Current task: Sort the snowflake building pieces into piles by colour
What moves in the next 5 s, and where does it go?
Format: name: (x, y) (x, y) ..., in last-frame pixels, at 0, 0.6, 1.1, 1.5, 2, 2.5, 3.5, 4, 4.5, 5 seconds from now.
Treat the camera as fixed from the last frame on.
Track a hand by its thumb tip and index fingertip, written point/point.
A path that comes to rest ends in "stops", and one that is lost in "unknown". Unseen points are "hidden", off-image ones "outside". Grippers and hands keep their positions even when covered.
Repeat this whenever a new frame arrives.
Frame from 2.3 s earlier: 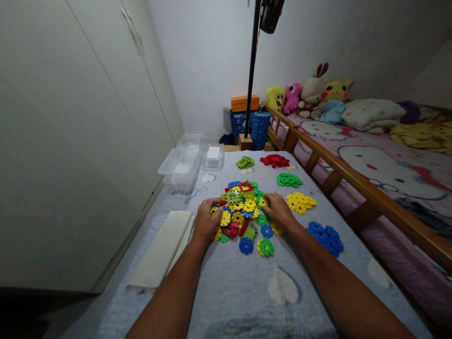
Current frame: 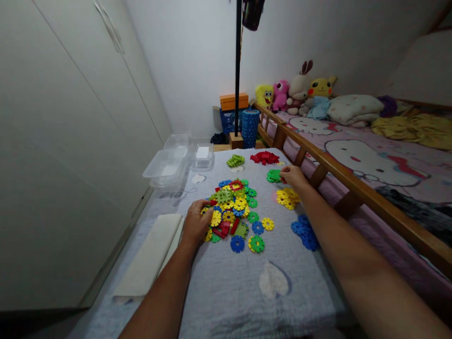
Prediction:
yellow snowflake piece: hidden hidden hidden (240, 202) (239, 205) (240, 210) (281, 197) hidden hidden hidden
yellow snowflake piece: hidden hidden hidden hidden hidden hidden (260, 212) (260, 212) (261, 211) (292, 195)
left hand: (211, 208)/(212, 205) (212, 208)/(212, 205) (216, 210)/(214, 204) (226, 219)/(216, 201) (225, 219)/(216, 201) (222, 217)/(216, 202) stops
right hand: (278, 175)/(280, 173) (276, 179)/(276, 177) (248, 251)/(251, 210) (247, 222)/(246, 199) (245, 211)/(238, 206) (246, 214)/(240, 214) (286, 195)/(282, 195) (269, 202)/(266, 201) (262, 212)/(261, 212) (296, 191)/(293, 192)

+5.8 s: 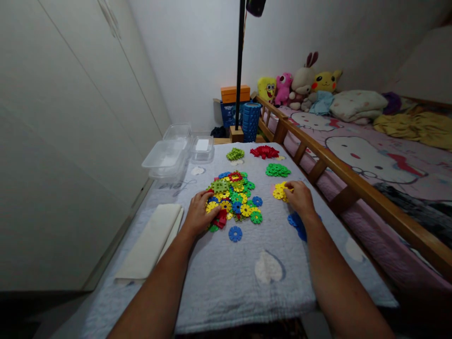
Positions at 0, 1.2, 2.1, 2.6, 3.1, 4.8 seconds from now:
blue snowflake piece: (257, 202) (302, 211) hidden hidden hidden hidden
right hand: (286, 189)/(282, 188) (304, 206)/(303, 207) (292, 222)/(290, 214) (288, 219)/(285, 209) (255, 221)/(255, 216) unknown

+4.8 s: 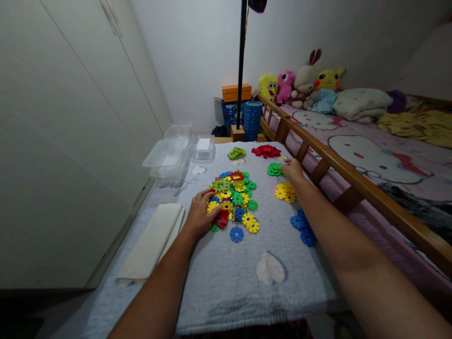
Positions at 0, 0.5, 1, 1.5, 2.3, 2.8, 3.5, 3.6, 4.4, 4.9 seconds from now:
yellow snowflake piece: (248, 219) (249, 221) (261, 200) (285, 190) hidden hidden hidden hidden hidden hidden
green snowflake piece: (251, 186) (251, 186) (251, 186) (251, 186) (251, 186) (249, 186) (250, 184) (251, 185) (272, 167) hidden

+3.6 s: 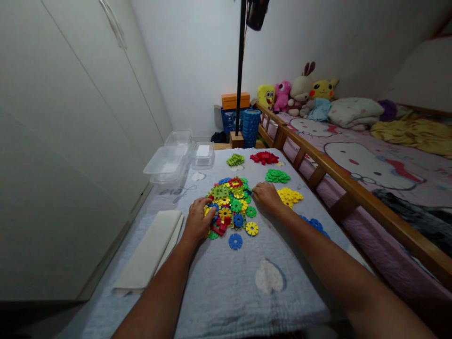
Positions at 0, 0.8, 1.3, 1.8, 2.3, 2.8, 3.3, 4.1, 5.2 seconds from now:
green snowflake piece: (249, 191) (270, 173) hidden hidden hidden hidden hidden hidden hidden
blue snowflake piece: hidden (248, 192) (248, 192) (249, 192) (261, 187) (303, 218) (301, 221) hidden hidden
green snowflake piece: (251, 212) (251, 212) (251, 212) (251, 212) (251, 212) (251, 212) (251, 212) (255, 212) (282, 174)
blue snowflake piece: (235, 241) (235, 241) (235, 241) (235, 241) (235, 241) (235, 241) (236, 237) (235, 229) (232, 224)
left hand: (213, 207)/(213, 202) (213, 207)/(213, 203) (214, 207)/(213, 202) (214, 207)/(213, 202) (228, 226)/(219, 199) (234, 244)/(229, 207) (232, 228)/(224, 203) (236, 233)/(233, 207) (217, 207)/(214, 199)
right hand: (253, 193)/(253, 194) (274, 169)/(271, 169) (261, 180)/(257, 180) (250, 194)/(248, 190) (264, 187)/(266, 185) (306, 216)/(305, 214) (300, 220)/(298, 218) (257, 212)/(256, 211) (282, 170)/(283, 168)

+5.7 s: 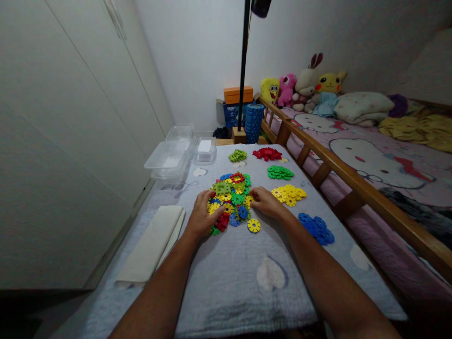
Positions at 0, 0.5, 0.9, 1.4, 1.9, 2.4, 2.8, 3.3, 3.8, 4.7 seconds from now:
yellow snowflake piece: (249, 201) (282, 189) (289, 191) hidden hidden hidden hidden hidden hidden hidden
yellow snowflake piece: (254, 225) (254, 225) (254, 225) (253, 224) (253, 222) (259, 202) (263, 194) (259, 194) (295, 183) (299, 195)
right hand: (253, 204)/(249, 200) (284, 188)/(283, 185) (293, 191)/(291, 189) (255, 225)/(256, 217) (254, 228)/(252, 219) (256, 207)/(256, 208) (284, 185)/(277, 185) (259, 199)/(258, 196) (301, 183)/(295, 183) (301, 188)/(297, 188)

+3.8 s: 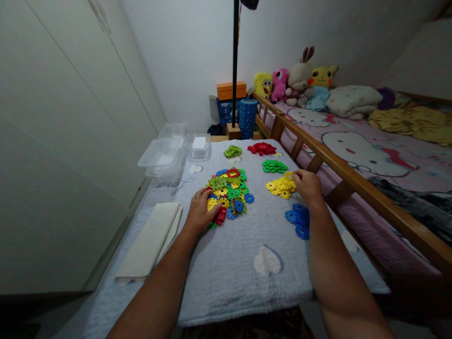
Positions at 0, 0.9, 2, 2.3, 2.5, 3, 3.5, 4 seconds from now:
yellow snowflake piece: (289, 176) (293, 187) hidden hidden hidden hidden hidden hidden
blue snowflake piece: (249, 199) (249, 199) (293, 192) (307, 208) (306, 211) hidden hidden hidden
blue snowflake piece: (239, 206) (239, 206) (239, 206) (239, 206) (239, 206) (239, 206) (241, 206) (291, 211)
right hand: (294, 175)/(289, 176) (295, 180)/(291, 180) (291, 188)/(289, 188) (307, 206)/(307, 206) (307, 208)/(306, 207) (246, 211)/(241, 202) (241, 212)/(237, 202) (290, 214)/(285, 206)

